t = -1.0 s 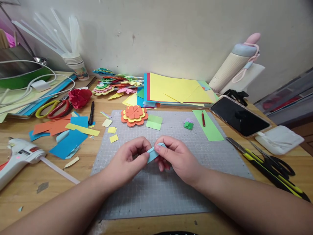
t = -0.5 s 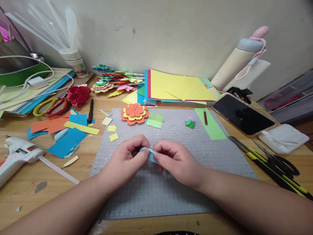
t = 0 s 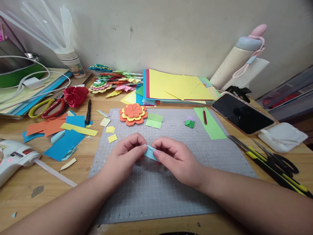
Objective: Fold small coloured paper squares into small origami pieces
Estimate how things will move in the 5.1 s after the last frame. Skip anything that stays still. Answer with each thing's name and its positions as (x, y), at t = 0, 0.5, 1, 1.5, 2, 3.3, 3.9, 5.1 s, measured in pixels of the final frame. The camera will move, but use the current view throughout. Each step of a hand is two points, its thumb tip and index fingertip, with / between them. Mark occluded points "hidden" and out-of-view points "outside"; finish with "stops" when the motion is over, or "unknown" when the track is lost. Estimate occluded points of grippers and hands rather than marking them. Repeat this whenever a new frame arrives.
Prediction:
small light blue folded paper: (151, 153) (152, 154) (152, 154) (154, 154) (156, 160) (156, 157) (155, 158) (156, 160)
left hand: (148, 146)/(144, 153) (151, 150)/(148, 154) (149, 148)/(145, 155) (150, 153)/(146, 159) (152, 153)/(149, 161) (155, 152)/(150, 160) (154, 152)/(148, 158) (157, 154)/(149, 161)
right hand: (154, 151)/(153, 157) (154, 154)/(157, 159) (153, 151)/(154, 156) (150, 157)/(154, 159) (150, 157)/(158, 160) (155, 148)/(162, 159) (155, 152)/(160, 161) (155, 152)/(162, 162)

